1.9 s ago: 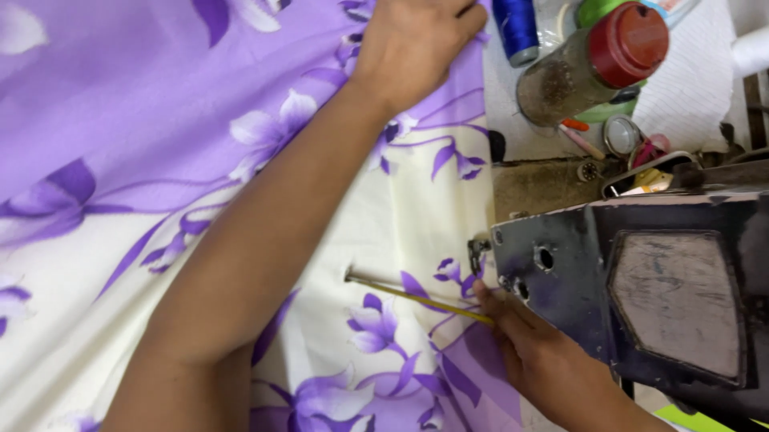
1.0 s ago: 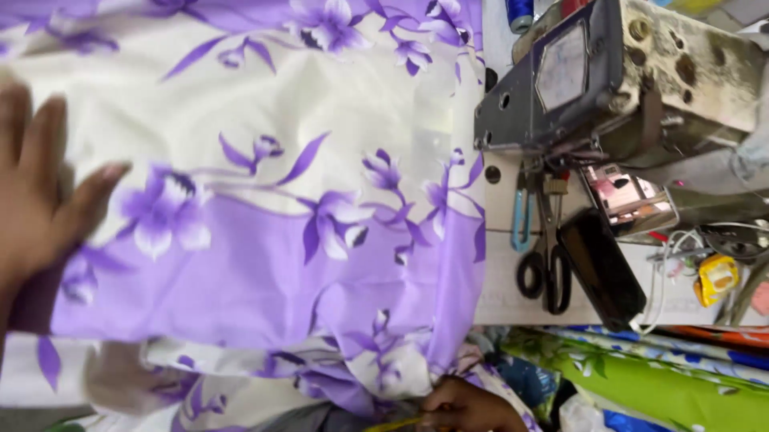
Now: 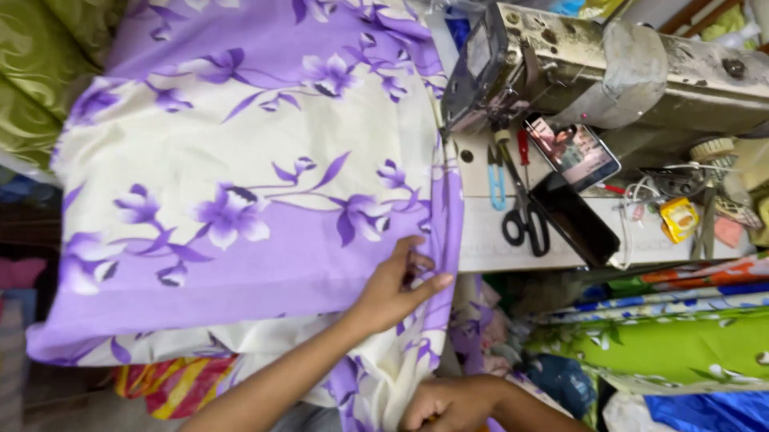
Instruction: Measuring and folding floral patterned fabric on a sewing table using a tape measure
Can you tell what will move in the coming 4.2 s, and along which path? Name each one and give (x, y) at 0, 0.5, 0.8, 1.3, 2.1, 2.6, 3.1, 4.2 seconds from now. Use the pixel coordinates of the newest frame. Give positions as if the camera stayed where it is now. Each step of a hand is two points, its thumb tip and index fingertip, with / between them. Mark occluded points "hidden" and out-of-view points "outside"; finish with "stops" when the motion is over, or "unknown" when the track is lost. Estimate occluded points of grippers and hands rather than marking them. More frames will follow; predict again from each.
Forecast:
purple and cream floral fabric: (270, 216) (288, 204) (290, 181) (295, 190) (304, 184) (284, 196) (288, 197) (293, 220)
orange tape measure with yellow blade: (480, 362) (514, 365) (466, 370) (496, 376) (437, 382) (390, 387) (355, 327) (508, 375)
left hand: (446, 281)/(425, 240) (216, 193)/(177, 163) (229, 144)/(190, 110) (206, 173)/(188, 140) (472, 354)/(464, 353) (320, 382)/(299, 357) (171, 367)/(178, 372) unknown
right hand: outside (485, 328)/(463, 329) (433, 345)/(422, 354) (459, 348)/(449, 362) (443, 381)/(434, 385) (338, 357)/(325, 364) (316, 289)/(290, 286) (456, 362)/(457, 378)

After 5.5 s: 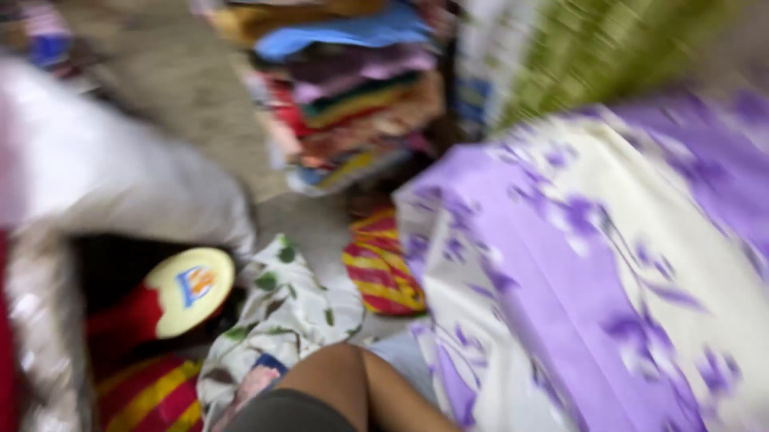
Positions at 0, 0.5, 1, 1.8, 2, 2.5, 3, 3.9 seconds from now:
purple and cream floral fabric: hidden hidden (580, 280) (596, 269) (610, 275) (575, 270) stops

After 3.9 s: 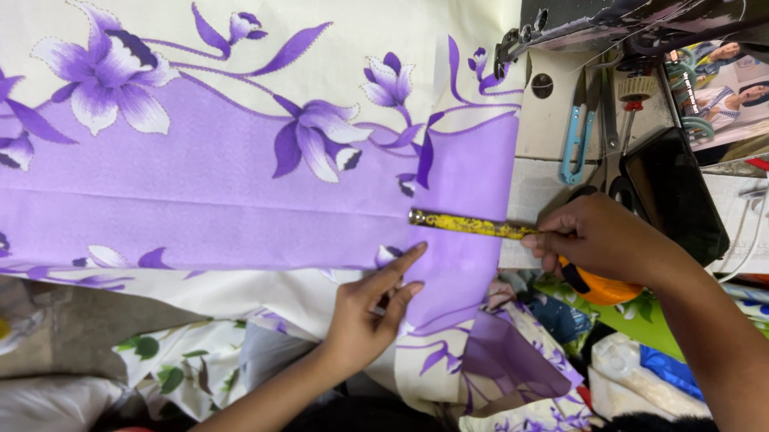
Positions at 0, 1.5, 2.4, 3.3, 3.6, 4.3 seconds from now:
purple and cream floral fabric: (246, 156) (272, 149) (284, 153) (272, 151) (258, 151) (239, 149)
orange tape measure with yellow blade: (595, 284) (683, 293) (679, 298) (697, 313) (494, 299) (447, 284)
left hand: (418, 288)/(418, 247) (461, 244)/(481, 232) (465, 241)/(476, 232) (460, 240)/(478, 224) (465, 235)/(474, 226) (423, 226)/(468, 230)
right hand: (526, 242)/(540, 268) (609, 246)/(623, 273) (603, 247)/(609, 269) (631, 278)/(621, 287) (538, 306)/(507, 287) (499, 279)/(471, 250)

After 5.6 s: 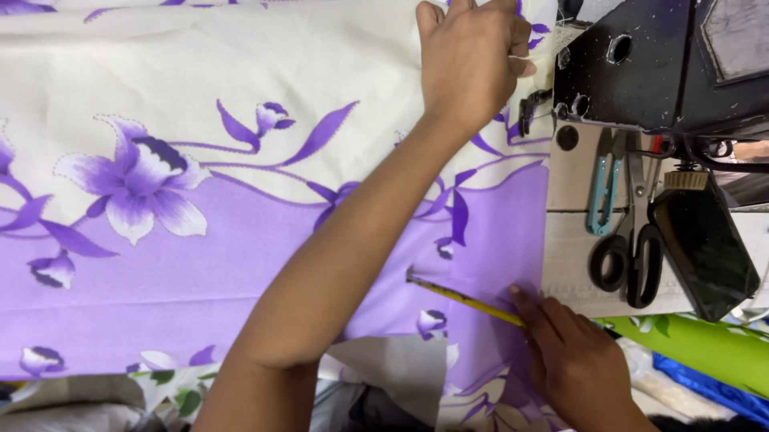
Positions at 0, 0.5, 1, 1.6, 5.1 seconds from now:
purple and cream floral fabric: (258, 222) (252, 202) (278, 176) (273, 105) (351, 289)
orange tape measure with yellow blade: (481, 306) (489, 305) (497, 262) (494, 214) outside
left hand: (516, 61)/(502, 72) (536, 42)/(522, 58) outside/(536, 7) outside outside
right hand: (528, 329)/(513, 291) (533, 330)/(525, 289) (543, 284)/(533, 246) (538, 238)/(533, 198) outside

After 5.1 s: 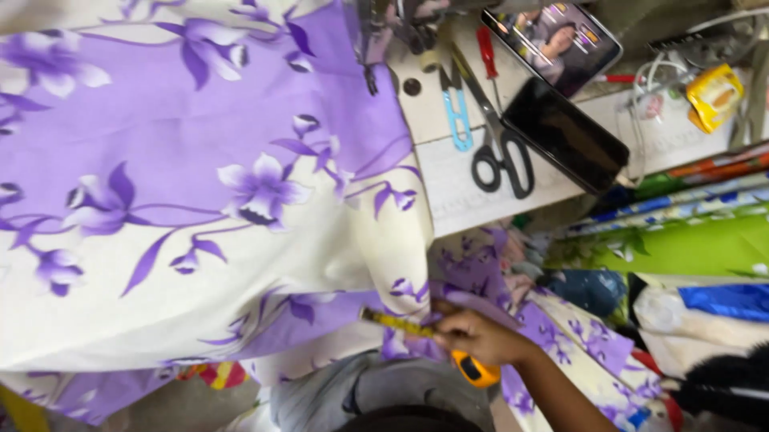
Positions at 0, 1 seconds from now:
purple and cream floral fabric: (222, 192) (198, 244)
orange tape measure with yellow blade: (473, 368) (509, 370)
left hand: outside/(284, 378) (433, 359)/(427, 350)
right hand: (433, 338)/(445, 354) (477, 343)/(467, 359)

